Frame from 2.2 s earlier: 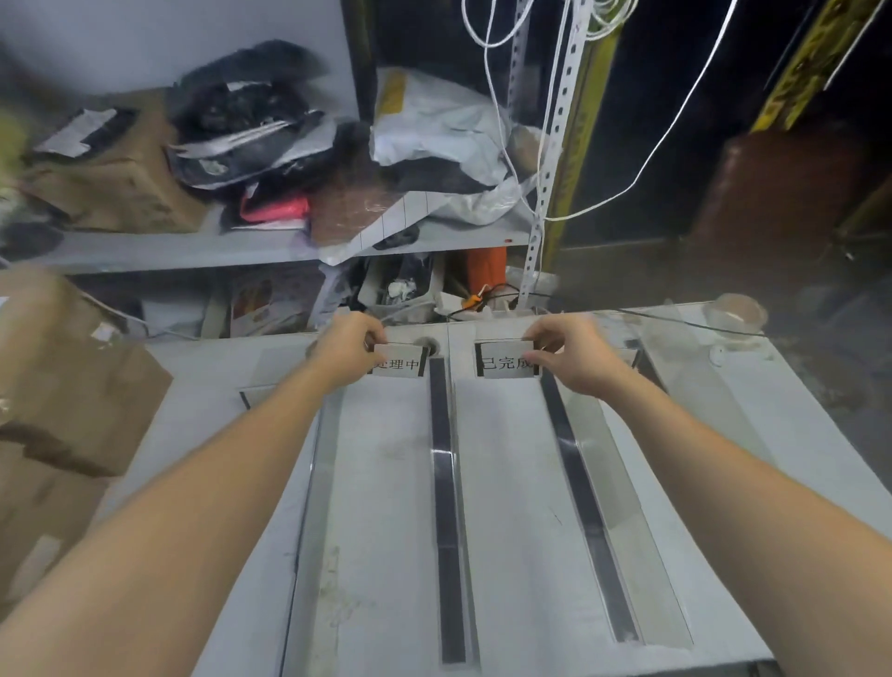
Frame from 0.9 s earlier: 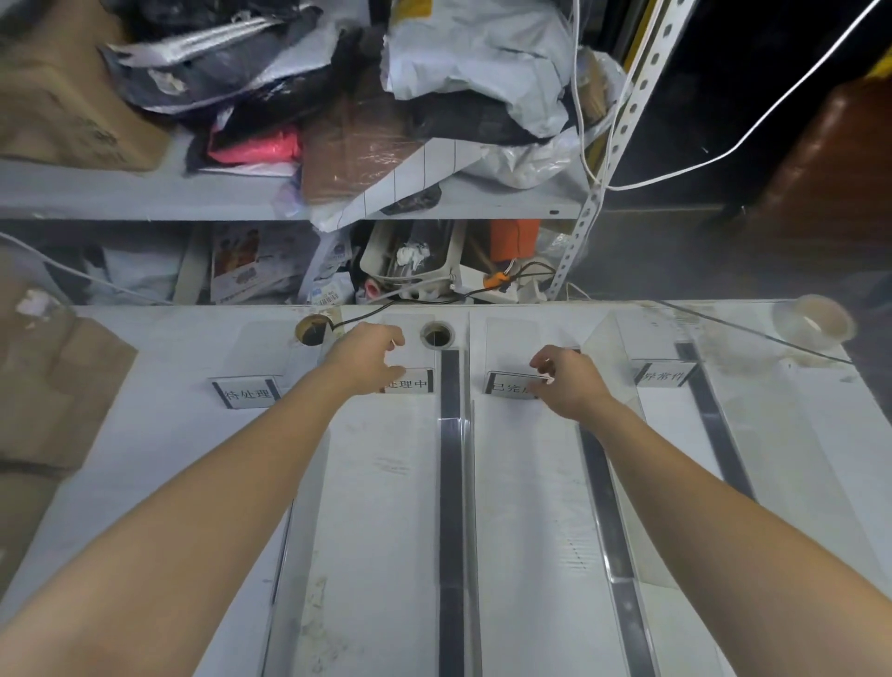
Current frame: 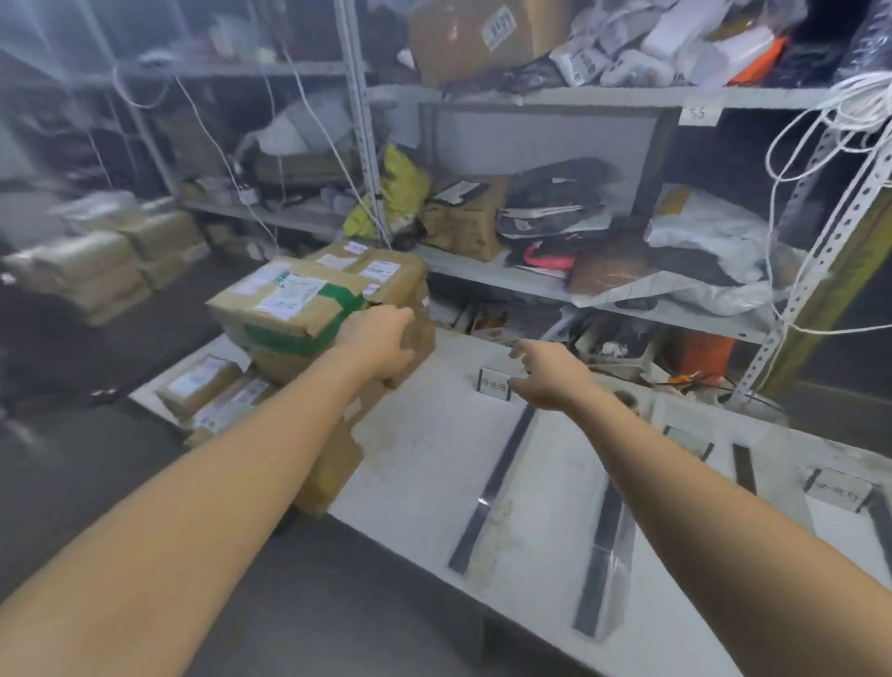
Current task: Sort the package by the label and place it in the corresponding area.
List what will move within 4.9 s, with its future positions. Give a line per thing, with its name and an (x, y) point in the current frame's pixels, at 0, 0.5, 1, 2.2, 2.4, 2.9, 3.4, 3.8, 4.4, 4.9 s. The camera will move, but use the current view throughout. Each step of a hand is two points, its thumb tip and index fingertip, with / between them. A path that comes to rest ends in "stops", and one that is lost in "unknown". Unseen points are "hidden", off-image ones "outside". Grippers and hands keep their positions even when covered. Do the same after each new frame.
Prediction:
cardboard box with green tape: (290, 315) (290, 315) (291, 308) (484, 347) (599, 384) (754, 456) (724, 485) (716, 497) (700, 513) (700, 513)
left hand: (414, 349)/(409, 324) (247, 299)/(245, 267) (267, 301)/(255, 283) (468, 336)/(465, 314) (584, 368)/(571, 345) (743, 457)/(710, 418) (711, 494)/(688, 464) (700, 515)/(678, 481) (684, 439)/(650, 403) (443, 393)/(427, 358)
right hand: (511, 376)/(512, 350) (342, 340)/(354, 322) (307, 304)/(339, 302) (508, 350)/(535, 353) (633, 382)/(656, 386) (784, 455)/(805, 454) (744, 496)/(756, 494) (730, 518)/(747, 512) (727, 463)/(744, 436) (518, 405)/(523, 368)

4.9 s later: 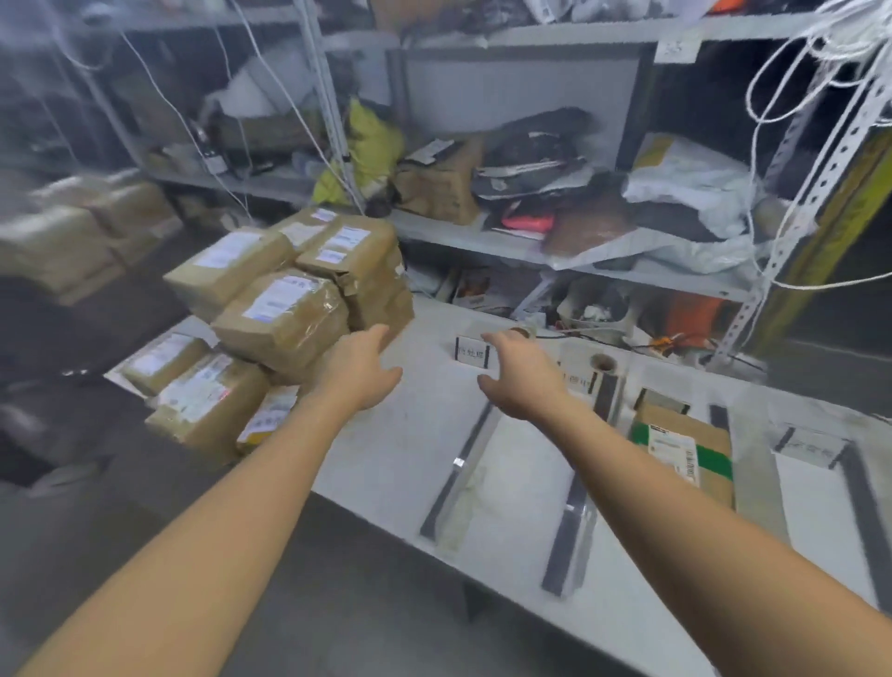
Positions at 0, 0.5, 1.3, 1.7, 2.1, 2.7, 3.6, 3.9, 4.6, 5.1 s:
tall cardboard box labeled 已完成: (227, 268) (227, 268) (237, 272) (234, 272) (207, 229) (340, 237) (718, 421) (703, 434) (694, 433) (694, 433)
left hand: (400, 363)/(385, 326) (190, 314)/(188, 297) (200, 261)/(202, 260) (194, 266)/(203, 260) (152, 226)/(171, 220) (281, 242)/(298, 225) (716, 420)/(691, 395) (720, 442)/(690, 414) (629, 374)/(589, 343) (350, 353)/(331, 323)
right hand: (479, 372)/(486, 334) (289, 330)/(304, 311) (208, 265)/(239, 257) (194, 265)/(222, 252) (162, 229)/(189, 209) (290, 251)/(315, 214) (730, 426)/(765, 403) (730, 445)/(741, 418) (674, 385)/(685, 353) (438, 364)/(440, 323)

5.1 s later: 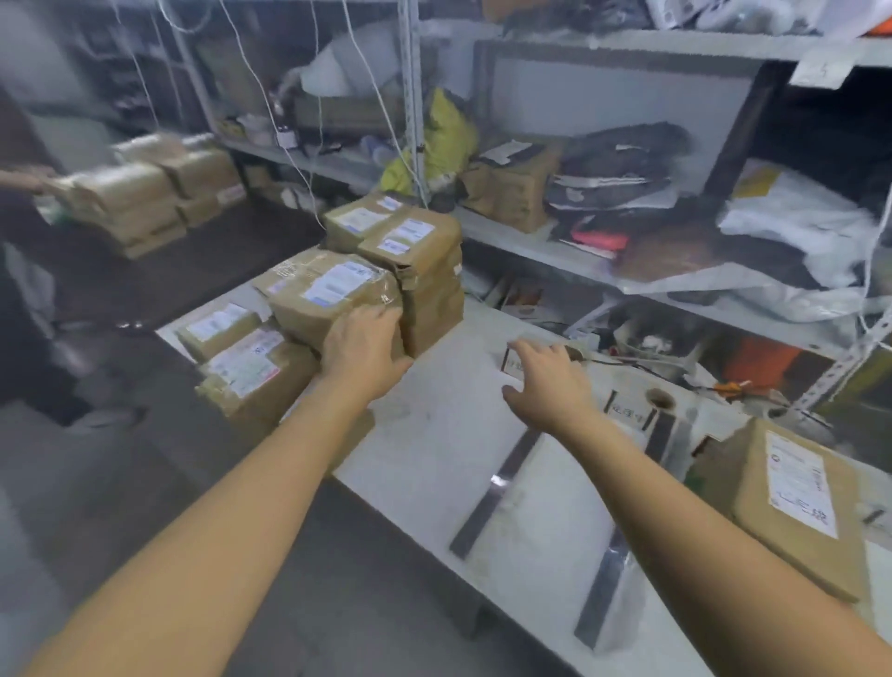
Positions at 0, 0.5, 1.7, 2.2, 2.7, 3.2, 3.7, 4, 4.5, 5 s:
flat cardboard box labeled 异常件: (410, 241) (410, 241) (411, 214) (472, 223) (750, 457) outside outside outside outside outside
left hand: (413, 356)/(397, 321) (294, 280)/(286, 252) (381, 221)/(380, 229) (430, 228)/(439, 226) (665, 501)/(682, 457) outside outside outside outside outside
right hand: (503, 381)/(509, 337) (377, 309)/(390, 282) (399, 231)/(440, 232) (459, 254)/(512, 260) (738, 536)/(833, 543) outside outside outside outside outside

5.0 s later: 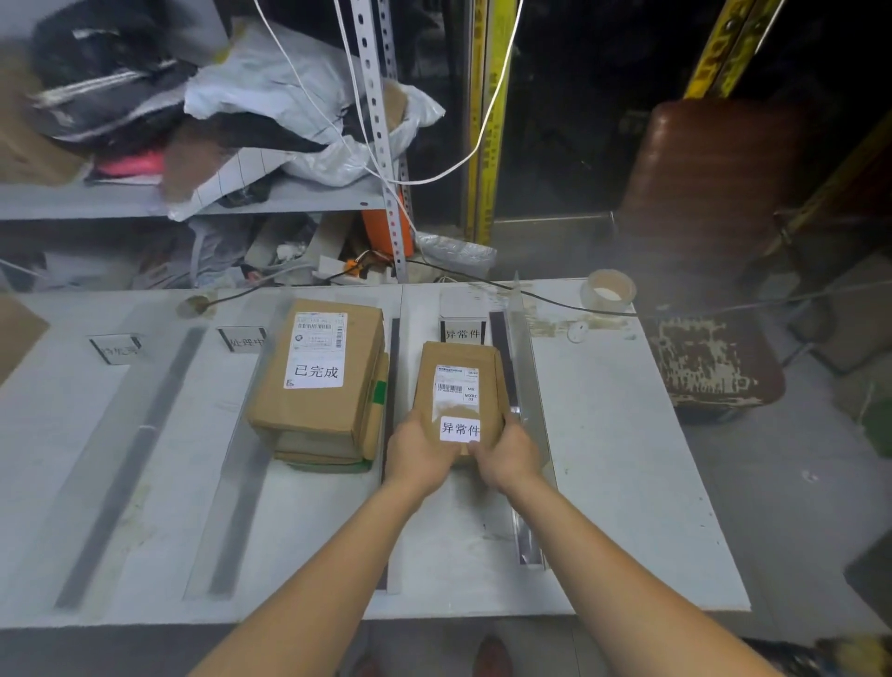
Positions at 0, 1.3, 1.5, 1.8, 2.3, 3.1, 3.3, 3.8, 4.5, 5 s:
flat cardboard box labeled 异常件: (459, 399) hidden hidden hidden hidden (454, 458) stops
worn taped cardboard box labeled 异常件: outside outside outside outside outside outside outside (210, 484) (451, 383) (459, 393)
left hand: (461, 440)/(442, 415) outside outside outside outside outside outside (79, 547)/(98, 415) (425, 398)/(402, 357) (444, 416)/(422, 378)
right hand: (471, 442)/(494, 418) outside outside outside outside outside outside (149, 571)/(269, 467) (470, 387)/(497, 354) (480, 410)/(484, 375)

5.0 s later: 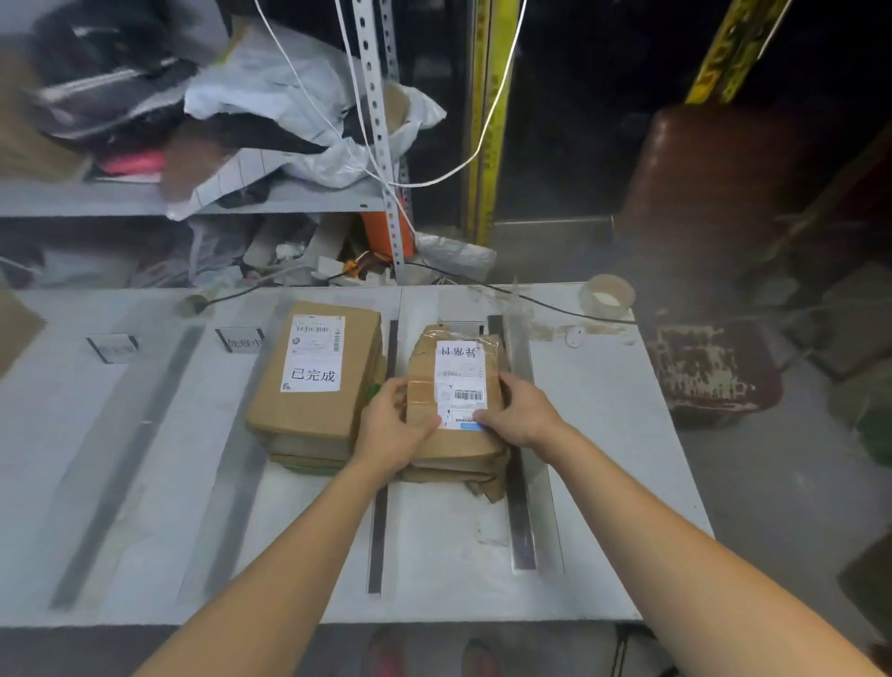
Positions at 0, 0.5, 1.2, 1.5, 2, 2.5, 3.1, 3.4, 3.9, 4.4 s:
left hand: (440, 421)/(419, 383) (392, 380)/(355, 325) outside outside outside outside outside outside outside outside
right hand: (476, 416)/(481, 380) (438, 356)/(429, 311) outside outside outside outside outside outside outside outside

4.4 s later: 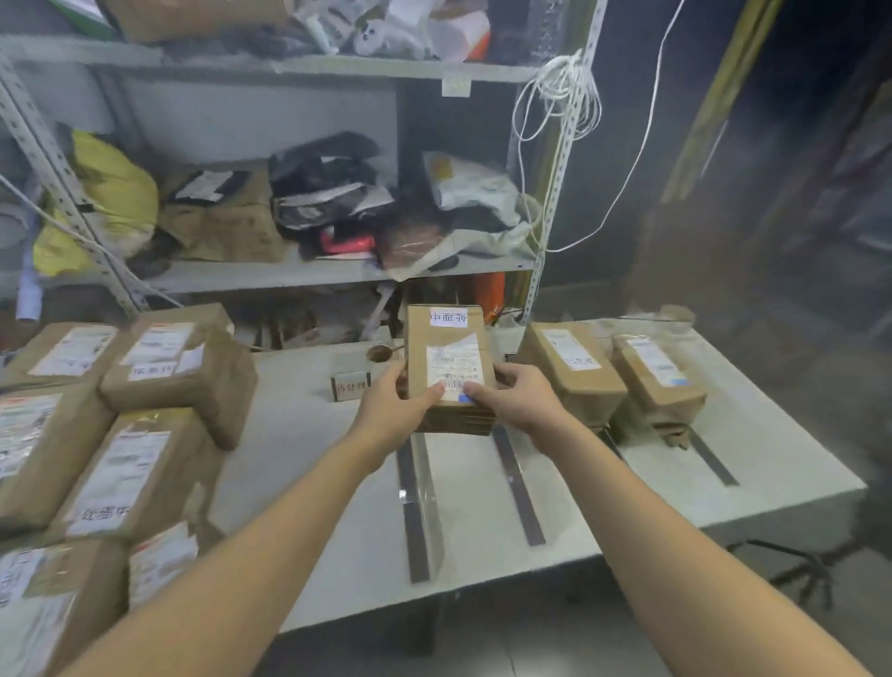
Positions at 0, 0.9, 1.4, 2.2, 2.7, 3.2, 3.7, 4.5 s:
small cardboard box labeled 处理中: (450, 366) (465, 408) stops
taped cardboard box labeled 待处理: (31, 447) (31, 447) (31, 447) (31, 447) (31, 447) (10, 455) (17, 452) (15, 353)
left hand: (442, 380)/(421, 356) (465, 425)/(453, 403) (470, 408)/(451, 387) (229, 396)/(196, 378) outside outside outside outside
right hand: (464, 385)/(476, 369) (478, 422)/(484, 412) (479, 408)/(483, 390) (333, 379)/(318, 333) (109, 433)/(113, 395) (19, 455)/(46, 440) outside/(16, 437) outside

